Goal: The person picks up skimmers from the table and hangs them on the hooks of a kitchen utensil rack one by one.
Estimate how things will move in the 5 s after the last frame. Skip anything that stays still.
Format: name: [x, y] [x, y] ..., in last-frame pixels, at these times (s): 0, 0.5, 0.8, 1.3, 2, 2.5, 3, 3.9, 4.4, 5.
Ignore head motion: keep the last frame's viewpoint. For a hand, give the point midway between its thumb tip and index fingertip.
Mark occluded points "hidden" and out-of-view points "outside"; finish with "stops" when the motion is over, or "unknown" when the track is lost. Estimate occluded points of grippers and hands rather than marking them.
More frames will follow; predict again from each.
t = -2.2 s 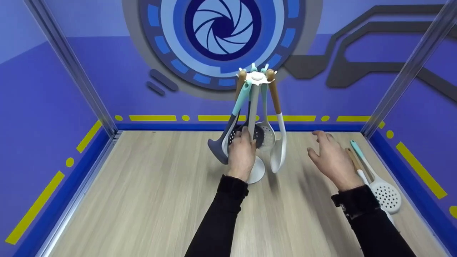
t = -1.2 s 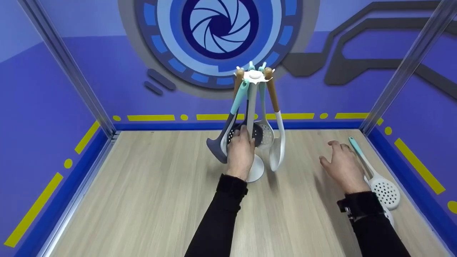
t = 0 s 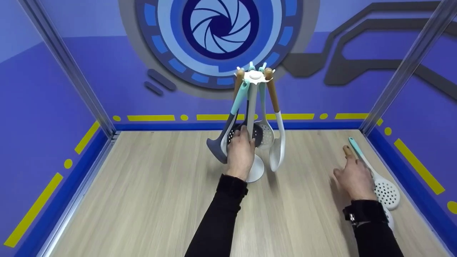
white skimmer with wooden handle: [361, 177] [361, 176] [361, 176] [354, 175] [342, 175] [334, 175] [334, 170] [331, 159] [331, 152] [328, 144]
right hand: [344, 162] [350, 168] [351, 168] [348, 169] [342, 179] [336, 178] [337, 173] [334, 161] [333, 154] [329, 146]

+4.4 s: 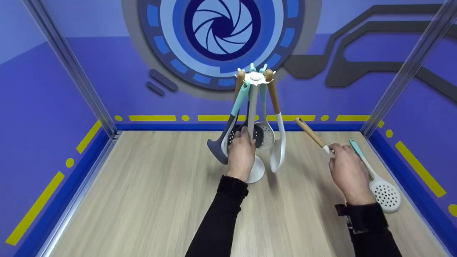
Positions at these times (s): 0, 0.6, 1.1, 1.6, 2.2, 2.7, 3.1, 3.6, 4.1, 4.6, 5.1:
white skimmer with wooden handle: [331, 154] [328, 146] [328, 141] [327, 136] [324, 133] [320, 129] [317, 127] [313, 127] [309, 127] [305, 128] [302, 130]
right hand: [333, 156] [330, 148] [329, 142] [327, 137] [323, 133] [320, 130] [317, 128] [312, 127] [307, 127] [305, 128] [302, 130]

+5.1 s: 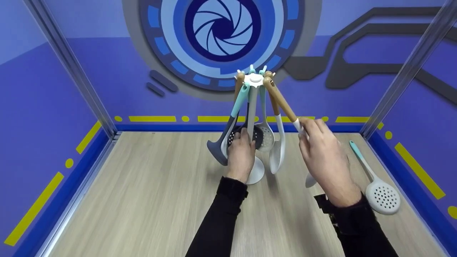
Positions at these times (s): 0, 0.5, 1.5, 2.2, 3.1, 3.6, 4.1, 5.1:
white skimmer with wooden handle: [301, 131] [297, 133] [285, 136] [277, 138] [274, 136] stops
right hand: [302, 131] [297, 132] [286, 135] [279, 138] [279, 141] [283, 141] [290, 142] [296, 144]

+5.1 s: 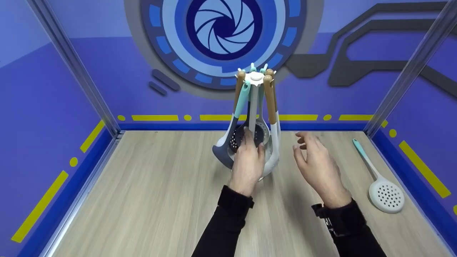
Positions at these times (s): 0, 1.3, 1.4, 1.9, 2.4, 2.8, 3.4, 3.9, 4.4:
left hand: [257, 138] [262, 155] [262, 156] [262, 161] [260, 165] [259, 168] [256, 174] stops
right hand: [298, 143] [323, 149] [326, 150] [339, 154] [352, 158] [359, 164] [368, 169] [375, 174] [375, 173]

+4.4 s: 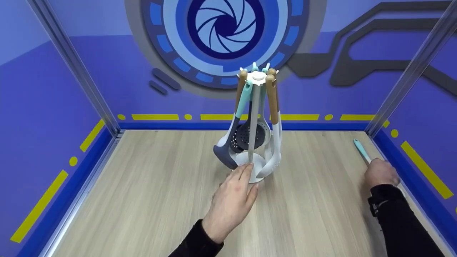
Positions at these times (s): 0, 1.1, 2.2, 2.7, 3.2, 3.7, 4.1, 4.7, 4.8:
white skimmer with teal handle: [376, 171] [362, 157] [347, 151] [342, 150] [336, 150] [330, 150] [326, 149] [320, 148] [319, 148]
right hand: [377, 174] [366, 163] [349, 152] [342, 151] [337, 150] [332, 150] [328, 150] [320, 149] [319, 149]

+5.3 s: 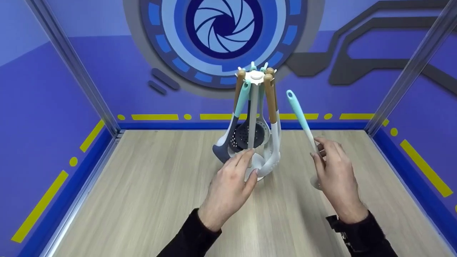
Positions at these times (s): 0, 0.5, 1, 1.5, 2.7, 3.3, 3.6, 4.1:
white skimmer with teal handle: [313, 145] [310, 145] [301, 146] [288, 150] [274, 154] [263, 145] [260, 141] hidden
left hand: [258, 162] [259, 156] [263, 149] [271, 142] [274, 145] [268, 137] [264, 133] unknown
right hand: [315, 149] [311, 149] [304, 152] [292, 157] [279, 162] [284, 159] [288, 157] unknown

